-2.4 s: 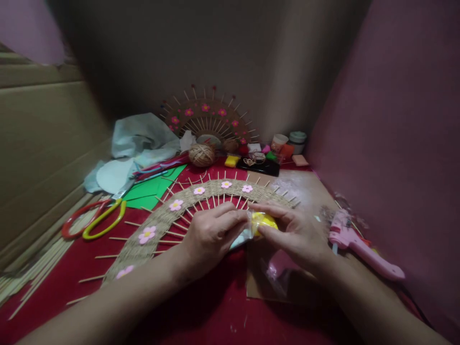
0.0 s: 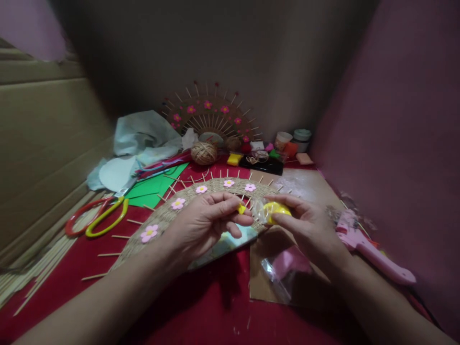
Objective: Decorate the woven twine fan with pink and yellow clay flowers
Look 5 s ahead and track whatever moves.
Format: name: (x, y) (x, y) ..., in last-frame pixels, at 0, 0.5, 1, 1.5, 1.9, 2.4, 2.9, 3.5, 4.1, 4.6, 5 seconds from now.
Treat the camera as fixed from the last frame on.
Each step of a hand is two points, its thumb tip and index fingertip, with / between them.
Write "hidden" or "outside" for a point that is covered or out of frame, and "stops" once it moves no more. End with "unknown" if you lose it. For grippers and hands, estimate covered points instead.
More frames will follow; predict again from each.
yellow clay in clear plastic bag: (273, 211) (275, 210) (278, 208) (297, 193) (293, 195) (294, 194) (304, 188) (304, 186) (303, 187) stops
tiny yellow clay ball: (242, 209) (237, 204) (232, 200) (227, 195) (238, 201) hidden hidden hidden hidden hidden hidden
left hand: (243, 201)/(244, 209) (245, 204)/(247, 209) (235, 196)/(240, 202) (233, 188)/(232, 198) (244, 203)/(245, 196) (197, 168)/(196, 161) (246, 154)/(252, 155) (262, 171)/(261, 171) (260, 176)/(258, 177) (252, 184)/(250, 185) (251, 184)/(250, 186)
right hand: (271, 216)/(264, 199) (271, 213)/(266, 199) (273, 212)/(268, 196) (292, 195)/(290, 181) (288, 198)/(286, 182) (290, 196)/(287, 182) (298, 189)/(298, 178) (300, 187)/(297, 175) (300, 187)/(295, 177) stops

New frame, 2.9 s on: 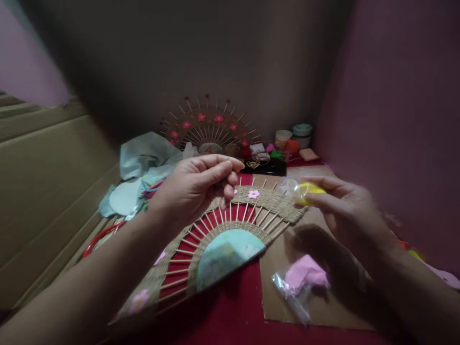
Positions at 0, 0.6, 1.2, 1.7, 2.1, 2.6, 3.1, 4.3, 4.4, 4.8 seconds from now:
left hand: (236, 168)/(243, 168) (261, 178)/(260, 177) (262, 182)/(260, 183) (255, 190)/(254, 191) (255, 191)/(254, 191) (252, 189)/(255, 192) (251, 197)/(254, 196) (244, 195)/(252, 196) (244, 195)/(250, 196) (238, 204)/(243, 202)

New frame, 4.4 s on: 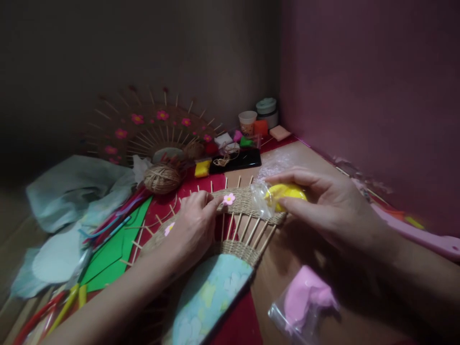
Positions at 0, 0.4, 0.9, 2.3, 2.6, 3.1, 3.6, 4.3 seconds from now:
yellow clay in clear plastic bag: (282, 196) (282, 193) (277, 166) (283, 172) stops
pink clay in clear plastic bag: (304, 298) (304, 298) (304, 298) (285, 306) (268, 293) (255, 277) (257, 287) (253, 293)
left hand: (215, 208)/(225, 205) (207, 227)/(215, 220) outside outside outside (233, 327)/(239, 316) (235, 311)/(236, 309) (233, 309)/(237, 306)
right hand: (280, 197)/(267, 186) (278, 194)/(267, 182) (276, 162)/(274, 162) (272, 340)/(272, 326) (268, 316)/(261, 310) (258, 293)/(245, 289) (263, 310)/(246, 303) (261, 319)/(248, 319)

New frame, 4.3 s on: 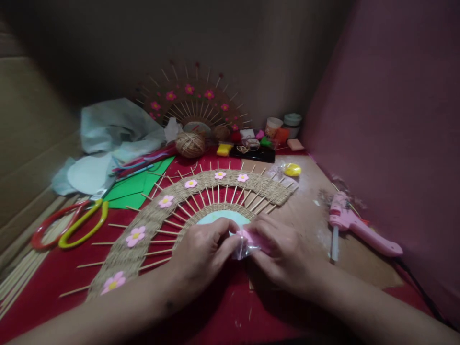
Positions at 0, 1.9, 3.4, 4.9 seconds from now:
pink clay in clear plastic bag: (247, 241) (241, 258) (243, 260) (247, 252)
left hand: (238, 236)/(238, 239) (230, 217)/(233, 222) (220, 215)/(220, 222) (219, 224)/(224, 226)
right hand: (255, 247)/(247, 244) (246, 256)/(236, 253) (251, 258)/(235, 248) (255, 250)/(242, 242)

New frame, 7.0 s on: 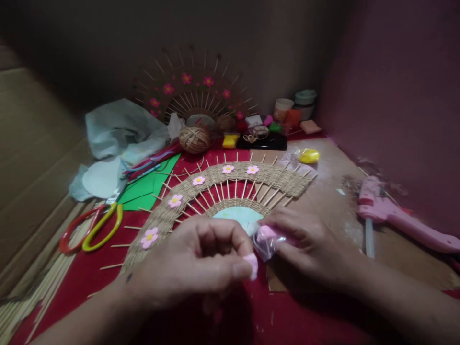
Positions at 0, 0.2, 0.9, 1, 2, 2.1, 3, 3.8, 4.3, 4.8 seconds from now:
pink clay in clear plastic bag: (267, 240) (267, 241) (270, 236) (270, 240) (285, 272) (291, 262) (278, 267) (282, 260) stops
small pinch of pink clay: (251, 265) (243, 226) (247, 226) (247, 225) (264, 246) (272, 233) (263, 241) (266, 231) stops
left hand: (256, 260)/(249, 272) (244, 224)/(245, 231) (251, 224)/(251, 224) (250, 225)/(252, 227) (250, 247)/(260, 253) (250, 236)/(253, 247) (258, 247)/(265, 249) (238, 214)/(232, 222) (234, 203)/(234, 208) (229, 201)/(241, 208)
right hand: (271, 236)/(260, 238) (272, 236)/(265, 242) (275, 241)/(250, 221) (276, 243)/(248, 228) (267, 244)/(264, 259) (273, 233)/(266, 247) (262, 243)/(267, 261) (263, 234)/(264, 247) stops

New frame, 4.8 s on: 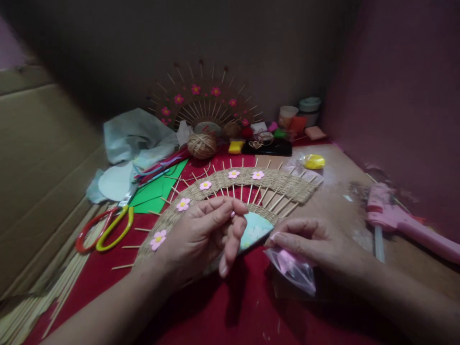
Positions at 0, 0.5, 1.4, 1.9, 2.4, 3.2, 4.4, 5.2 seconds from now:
pink clay in clear plastic bag: (289, 265) (290, 265) (290, 265) (290, 265) (290, 266) (285, 287) (279, 258) (275, 269)
tiny pink clay ball: (233, 215) hidden hidden (234, 226) stops
left hand: (236, 205)/(248, 212) (234, 203)/(235, 211) (233, 213)/(236, 217) (219, 228)/(221, 232) (222, 225)/(221, 236) (261, 262)/(271, 256) (265, 261)/(273, 264) (263, 262)/(264, 272)
right hand: (269, 239)/(269, 252) (271, 238)/(270, 249) (271, 236)/(269, 250) (271, 237)/(270, 249) (271, 239)/(270, 252) (266, 255)/(281, 283) (269, 229)/(260, 237) (265, 240)/(257, 248)

